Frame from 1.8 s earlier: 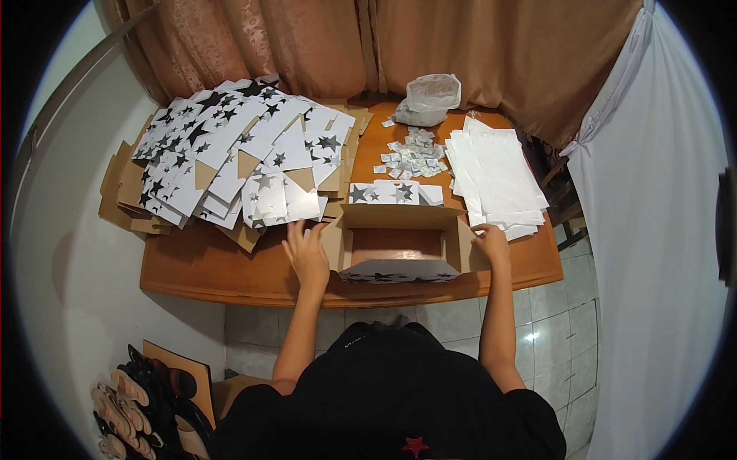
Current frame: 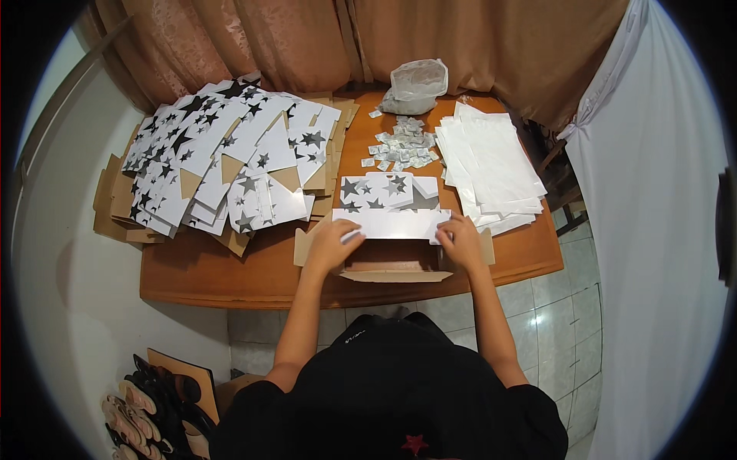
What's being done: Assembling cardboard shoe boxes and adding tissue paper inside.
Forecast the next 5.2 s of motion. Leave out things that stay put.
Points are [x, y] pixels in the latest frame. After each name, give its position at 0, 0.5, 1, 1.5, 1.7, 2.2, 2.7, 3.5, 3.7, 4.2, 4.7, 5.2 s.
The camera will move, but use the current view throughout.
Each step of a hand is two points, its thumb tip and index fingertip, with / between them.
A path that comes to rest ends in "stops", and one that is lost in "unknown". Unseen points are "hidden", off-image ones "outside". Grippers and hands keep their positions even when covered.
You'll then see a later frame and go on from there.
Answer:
star-patterned shoe box: [393, 239] [393, 242] [388, 241] [387, 242] [387, 240] [388, 238] [388, 239] [387, 236] [387, 237] [385, 236] [375, 202] [366, 210]
left hand: [360, 232]/[356, 226] [383, 285]/[370, 233] [386, 280]/[370, 242] [384, 275]/[368, 237] [352, 251]/[332, 227] [365, 261]/[362, 240] [370, 274]/[364, 255] [365, 239]/[341, 217] [366, 242]/[340, 219] [350, 244]/[335, 242] [358, 239]/[314, 199] [418, 262]/[431, 251]
right hand: [442, 228]/[444, 225] [471, 236]/[474, 220] [420, 244]/[434, 213] [417, 242]/[446, 208] [416, 238]/[446, 204] [411, 236]/[428, 202] [410, 236]/[428, 202] [418, 229]/[430, 204] [415, 235]/[428, 204] [420, 223]/[438, 199] [445, 198]/[460, 185] [428, 207]/[426, 208]

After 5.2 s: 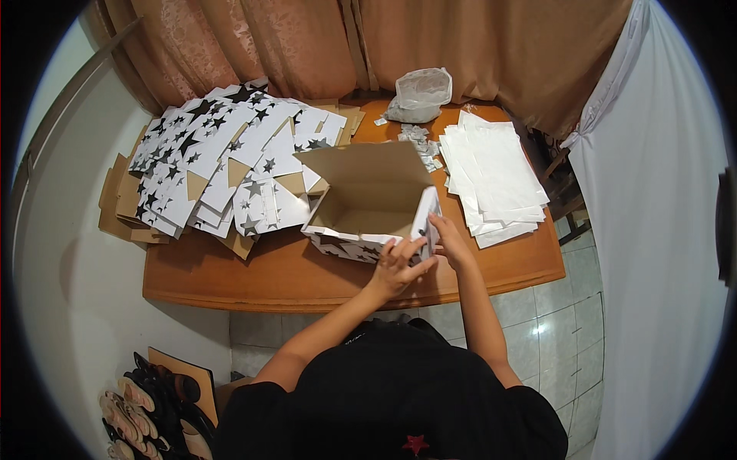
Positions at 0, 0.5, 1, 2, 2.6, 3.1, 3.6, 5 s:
star-patterned shoe box: [371, 216] [397, 221] [398, 216] [400, 211] [400, 211] [400, 211] [400, 211] [396, 204]
white tissue paper sheet: [496, 168] [496, 168] [501, 167] [516, 164] [413, 189] [399, 206] [399, 201] [419, 161]
left hand: [421, 269]/[434, 258] [399, 218]/[401, 183] [410, 213]/[401, 187] [459, 187]/[466, 183] [368, 206]/[369, 195] [367, 229]/[362, 211] [400, 248]/[396, 239] [424, 176]/[423, 167]
right hand: [432, 215]/[430, 216] [445, 230]/[440, 226] [481, 211]/[487, 202] [483, 222]/[492, 208] [411, 251]/[407, 244] [398, 229]/[398, 215] [399, 234]/[398, 224] [424, 160]/[420, 154]

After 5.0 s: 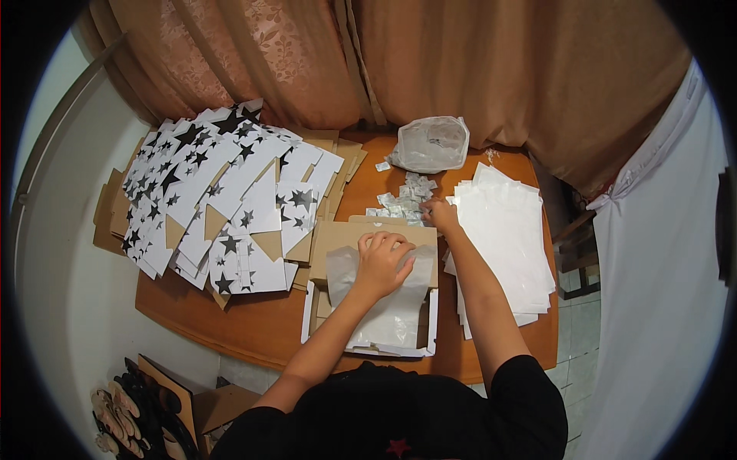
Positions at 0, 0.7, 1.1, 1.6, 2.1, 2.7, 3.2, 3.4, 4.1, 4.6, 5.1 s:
star-patterned shoe box: [372, 292] [373, 292] [373, 292] [373, 292] [373, 292] [376, 288] [369, 323] [365, 321] [373, 312] stops
white tissue paper sheet: [378, 304] [375, 312] [354, 343] [350, 360] [354, 345] [344, 372] [344, 372] hidden hidden hidden hidden
small silica gel packet: [426, 208] [440, 227] [369, 312] hidden hidden hidden hidden hidden hidden hidden hidden
left hand: [410, 261]/[412, 249] [371, 257]/[376, 236] [354, 259]/[358, 249] [362, 329]/[361, 320] [371, 321]/[363, 300] [322, 276]/[311, 261] [294, 312]/[306, 292] [320, 323]/[309, 304] [365, 352]/[355, 329] [359, 349]/[361, 333] [349, 336]/[349, 322]
right hand: [425, 215]/[422, 207] [441, 231]/[439, 221] [391, 297]/[393, 283] [395, 333]/[398, 321] [377, 322]/[385, 313] [459, 242]/[450, 238] [467, 315]/[446, 310] [414, 345]/[427, 324] [402, 335]/[409, 323] stops

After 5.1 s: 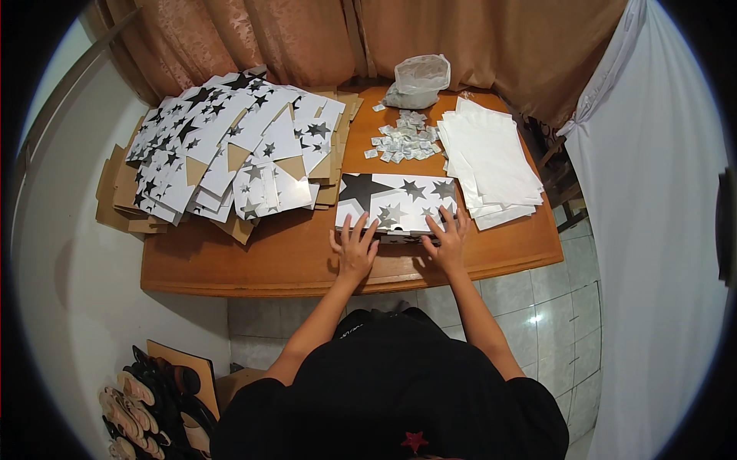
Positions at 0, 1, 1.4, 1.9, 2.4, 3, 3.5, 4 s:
star-patterned shoe box: [397, 208] [397, 207] [392, 205] [378, 241] [302, 367] outside outside hidden
left hand: [375, 242]/[376, 224] [385, 238]/[383, 222] [393, 231]/[385, 217] [372, 268]/[347, 266] [333, 397]/[302, 383] outside outside unknown
right hand: [425, 237]/[428, 220] [397, 232]/[404, 221] [428, 193]/[439, 174] [422, 259]/[411, 234] [375, 394]/[343, 343] outside outside unknown

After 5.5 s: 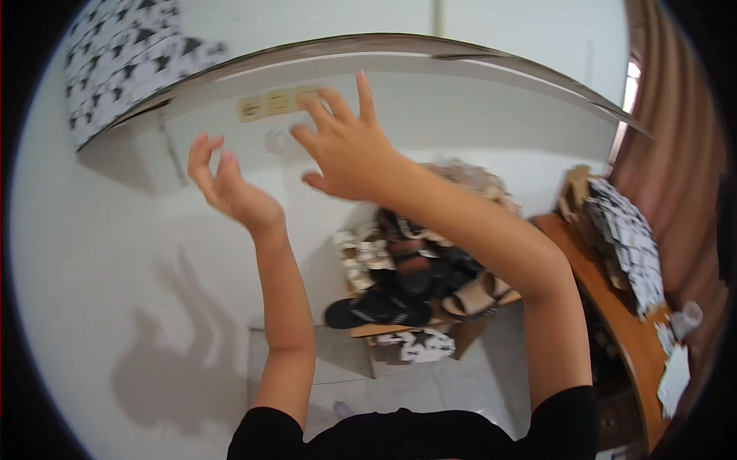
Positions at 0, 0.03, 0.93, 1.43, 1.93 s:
flat star-patterned box blank: [681, 308] [681, 308] [681, 308] [683, 312] [688, 292]
left hand: [230, 137]/[225, 119] [261, 156]/[256, 135] [626, 338]/[627, 336] [656, 324]/[657, 305] [634, 254]/[639, 242]
right hand: [307, 162]/[303, 116] [348, 183]/[344, 137] [632, 351]/[635, 343] [655, 353]/[662, 347] [665, 329]/[667, 322]

